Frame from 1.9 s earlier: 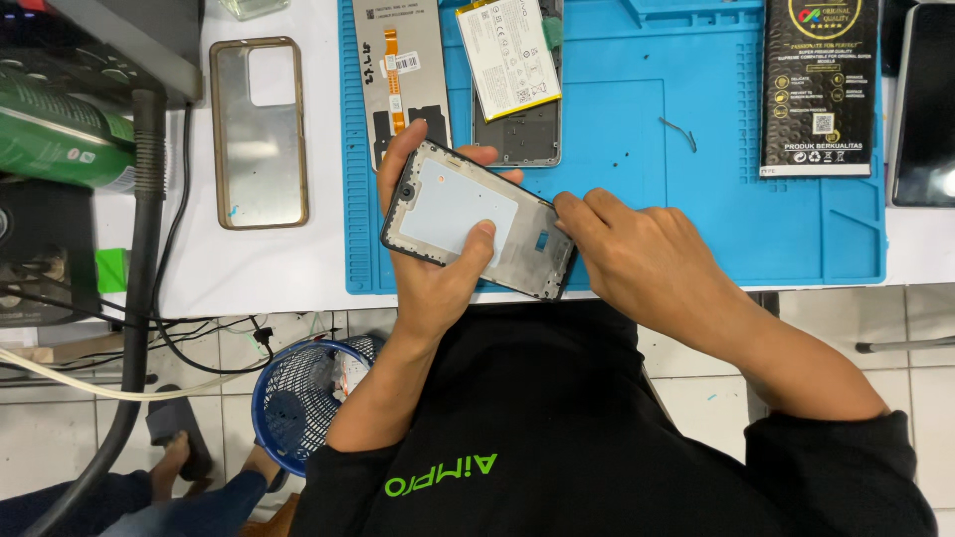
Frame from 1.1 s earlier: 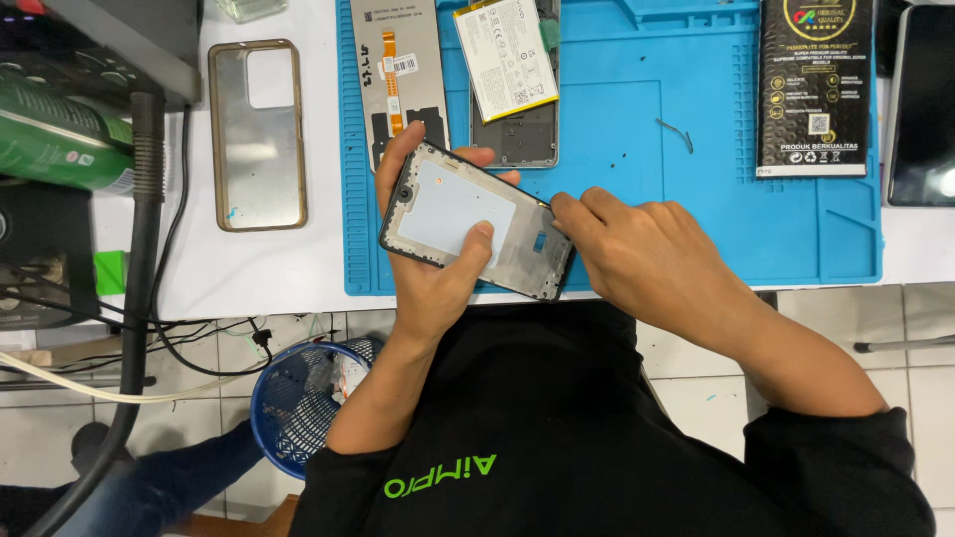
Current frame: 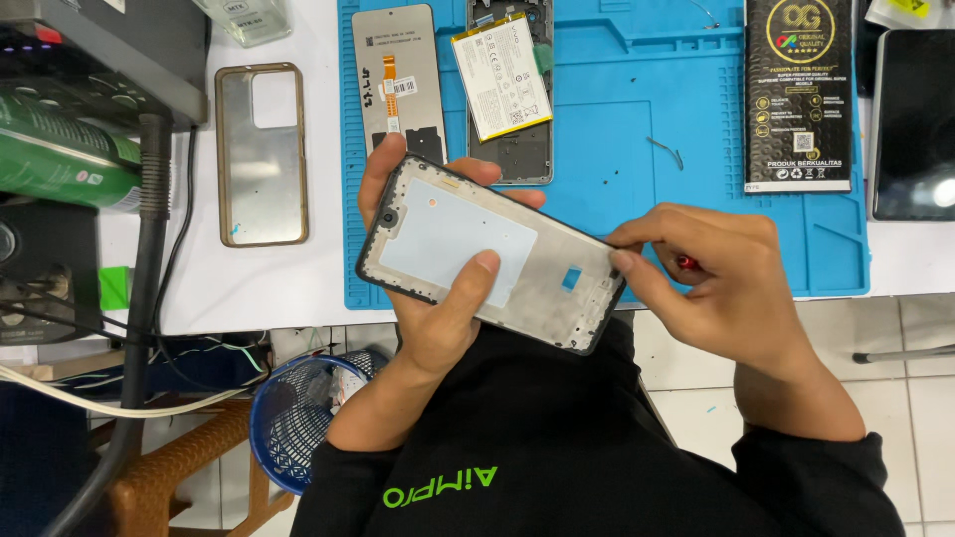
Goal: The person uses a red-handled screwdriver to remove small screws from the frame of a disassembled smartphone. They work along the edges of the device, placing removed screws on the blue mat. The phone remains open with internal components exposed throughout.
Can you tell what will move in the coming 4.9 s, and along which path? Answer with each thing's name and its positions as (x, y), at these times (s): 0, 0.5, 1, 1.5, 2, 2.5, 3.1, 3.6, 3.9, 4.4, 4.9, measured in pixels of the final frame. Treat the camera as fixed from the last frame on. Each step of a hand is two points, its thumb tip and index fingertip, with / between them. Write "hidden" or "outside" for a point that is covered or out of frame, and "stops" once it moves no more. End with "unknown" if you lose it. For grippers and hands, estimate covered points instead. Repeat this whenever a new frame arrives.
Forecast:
smartphone frame with black rim: (492, 254) (502, 248) (480, 238) (475, 234) (475, 234) (471, 234) stops
red-handled screwdriver: (686, 263) (650, 251) (593, 202) hidden hidden hidden hidden hidden hidden hidden hidden
left hand: (489, 259)/(403, 153) (508, 249)/(442, 156) (480, 240)/(404, 166) (481, 234)/(411, 161) (482, 235)/(416, 157) stops
right hand: (616, 258)/(614, 261) (591, 245)/(593, 256) (615, 239)/(583, 185) (590, 271)/(565, 223) (572, 260)/(548, 217) (554, 251)/(562, 241) (531, 240)/(553, 236) (559, 241)/(553, 237) (517, 235)/(514, 203) (524, 234)/(549, 232) (484, 218)/(486, 181)

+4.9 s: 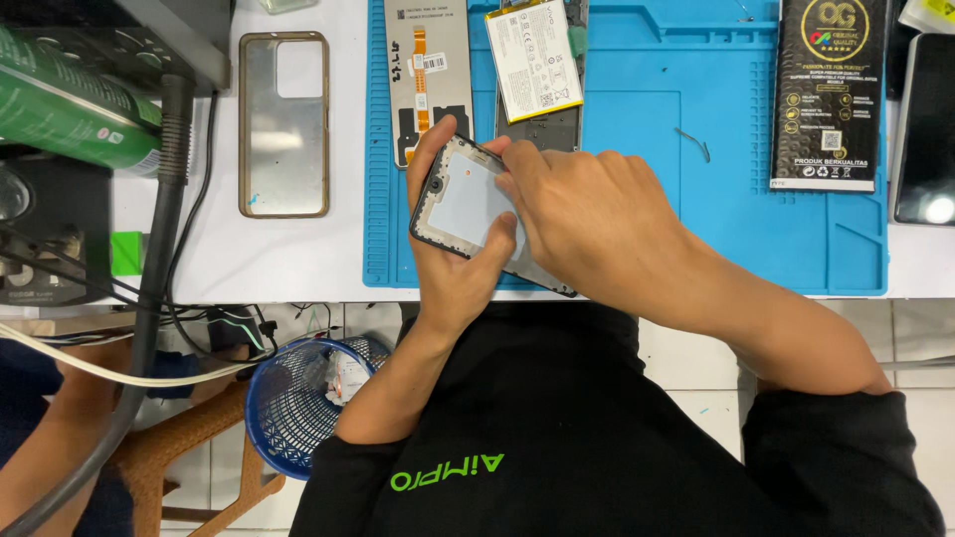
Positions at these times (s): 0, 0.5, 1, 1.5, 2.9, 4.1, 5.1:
right hand: (513, 197)/(515, 161) (518, 197)/(509, 159) (512, 188)/(506, 157) (483, 169)/(528, 188) (558, 232)/(542, 188) (553, 234)/(531, 183) (529, 224)/(519, 174)

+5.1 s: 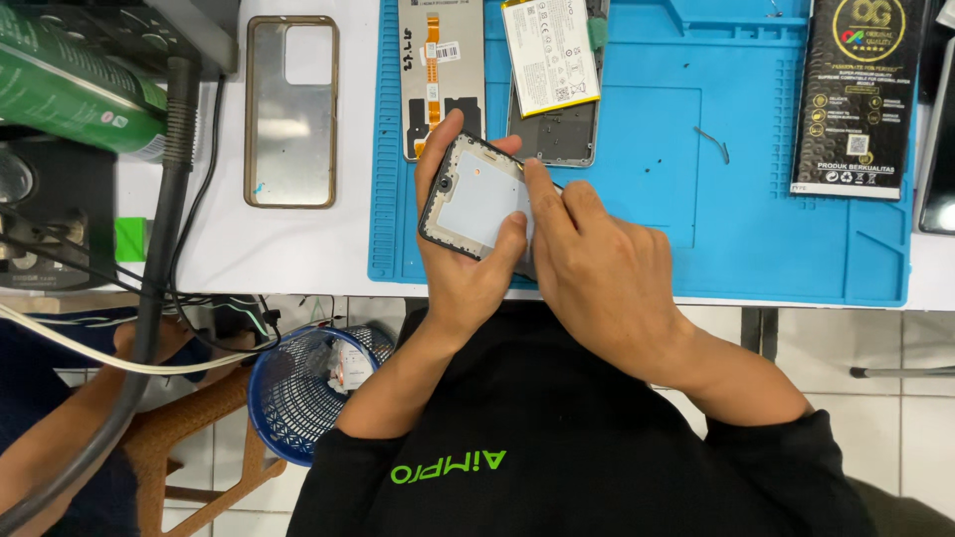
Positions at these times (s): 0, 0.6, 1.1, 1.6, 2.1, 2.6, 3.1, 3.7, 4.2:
smartphone frame with black rim: (507, 213) (509, 216) (498, 214) (492, 213) (506, 223) (531, 252) (580, 290) (570, 289) (575, 262)
red-handled screwdriver: hidden hidden hidden (480, 154) (543, 167) (611, 180) (685, 194) (749, 189) (696, 224)
left hand: (520, 219)/(459, 132) (501, 223)/(454, 140) (498, 218)/(454, 137) (488, 217)/(456, 138) (491, 219)/(463, 136) (512, 221)/(504, 122) (593, 250)/(589, 145) (581, 246)/(593, 146) (585, 233)/(598, 141)
right hand: (544, 223)/(536, 170) (553, 235)/(533, 177) (530, 209)/(514, 159) (525, 197)/(502, 158) (526, 186)/(515, 161) (696, 162)/(662, 146) (610, 194)/(612, 193) (669, 171)/(706, 210) (627, 227)/(611, 214)

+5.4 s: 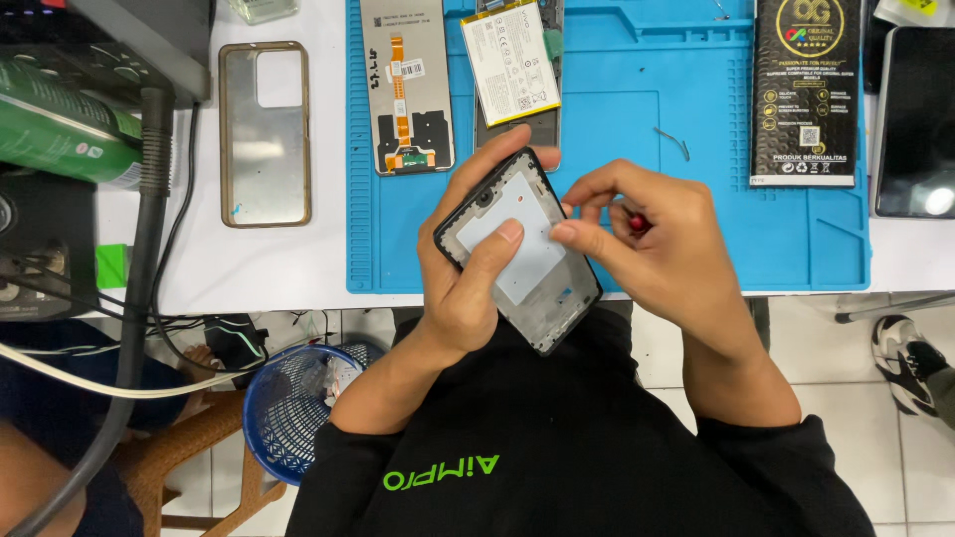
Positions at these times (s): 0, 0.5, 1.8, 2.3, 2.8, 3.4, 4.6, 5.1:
smartphone frame with black rim: (519, 251) (517, 253) (515, 239) (495, 238) (502, 244) (525, 266) (546, 301) (527, 280)
red-handled screwdriver: (639, 224) (634, 222) (641, 219) (653, 222) (638, 235) (652, 238) (639, 204) (603, 213)
left hand: (515, 235)/(522, 148) (509, 230)/(518, 138) (511, 227)/(530, 139) (483, 224)/(493, 134) (481, 217)/(493, 123) (511, 230)/(533, 148) (547, 254)/(578, 175) (527, 236)/(554, 174)
right hand: (554, 235)/(569, 218) (556, 238)/(580, 237) (567, 223)/(574, 212) (590, 220)/(577, 197) (550, 262)/(560, 229) (581, 217)/(577, 227) (588, 181)/(593, 216) (595, 237)/(581, 169)

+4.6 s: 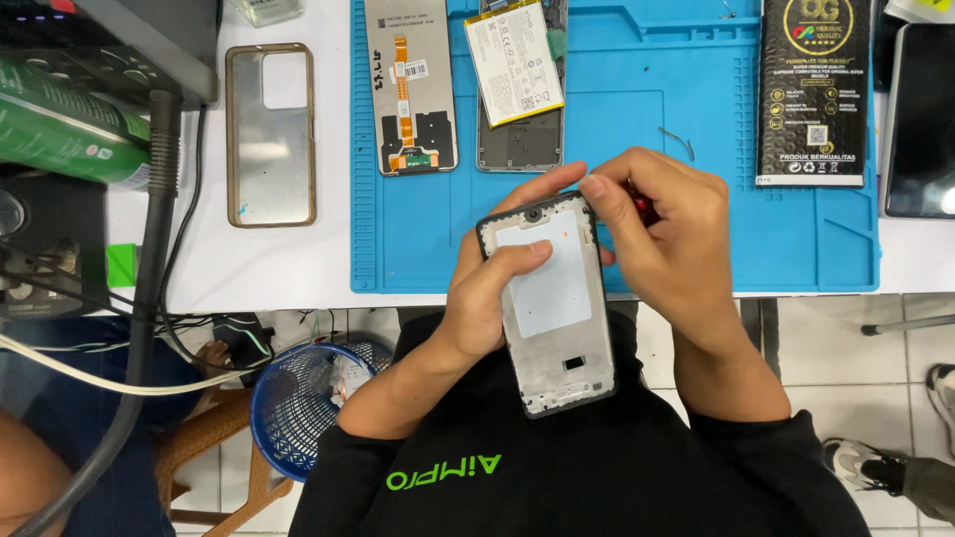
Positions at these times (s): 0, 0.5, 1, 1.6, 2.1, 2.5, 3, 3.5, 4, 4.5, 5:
smartphone frame with black rim: (549, 303) (531, 281) (535, 277) (535, 278) (528, 284) (534, 281) (527, 282) (529, 284) (523, 293) (527, 306) (523, 305)
red-handled screwdriver: (643, 206) (607, 214) (575, 221) (567, 219) (575, 221) (566, 222) (565, 217) (574, 223) (577, 222) (609, 204) (647, 211)
left hand: (550, 256)/(582, 176) (531, 237)/(559, 175) (535, 238)/(554, 178) (532, 239)/(548, 178) (528, 245)/(550, 187) (529, 247)/(542, 186) (522, 245)/(542, 192) (526, 250)/(548, 191) (524, 256)/(558, 198) (532, 262)/(567, 227) (528, 262)/(574, 212)
right hand: (592, 182)/(597, 217) (600, 238)/(586, 170) (582, 242)/(562, 194) (573, 240)/(556, 196) (577, 239)/(555, 202) (570, 243)/(549, 195) (564, 232)/(543, 202) (576, 245)/(550, 199) (580, 239)/(556, 208) (564, 216)/(566, 214) (608, 205)/(644, 239)

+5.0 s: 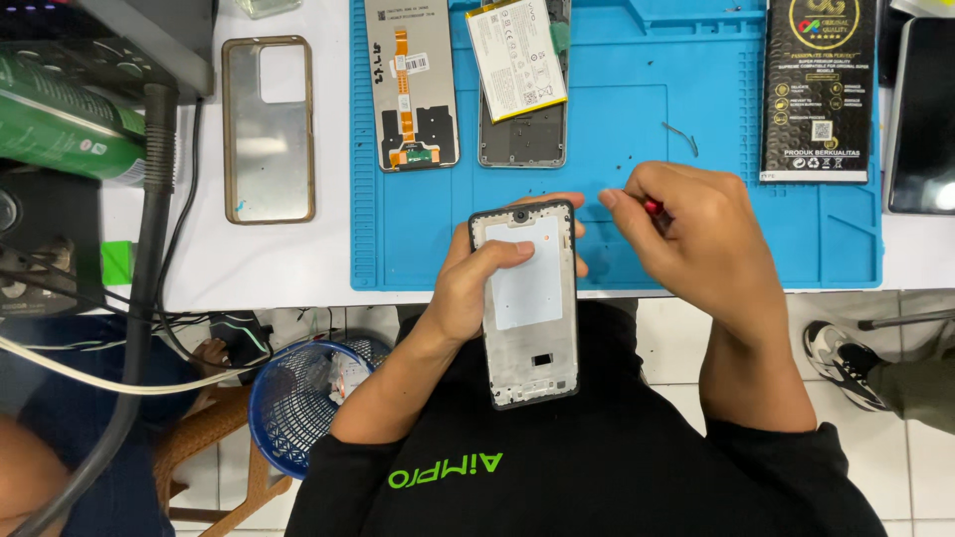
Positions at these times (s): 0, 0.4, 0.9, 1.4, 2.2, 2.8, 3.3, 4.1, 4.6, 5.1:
smartphone frame with black rim: (527, 303) (536, 284) (534, 280) (526, 290) (528, 291) (528, 293) (531, 287) (539, 289) (535, 295) (531, 301)
red-handled screwdriver: (652, 207) (585, 227) (576, 218) (604, 220) (595, 218) (595, 223) (594, 228) hidden hidden hidden
left hand: (533, 259)/(579, 208) (538, 241)/(562, 178) (537, 241)/(558, 185) (523, 246)/(558, 187) (533, 250)/(557, 182) (535, 249)/(567, 189) (542, 250)/(565, 187) (548, 251)/(569, 190) (548, 255)/(575, 192) (544, 257)/(578, 199)
right hand: (613, 201)/(650, 236) (589, 253)/(571, 203) (576, 239)/(560, 204) (608, 236)/(583, 213) (599, 236)/(572, 188) (599, 234)/(569, 210) (602, 248)/(572, 201) (603, 251)/(572, 207) (629, 257)/(580, 207) (640, 246)/(593, 212)

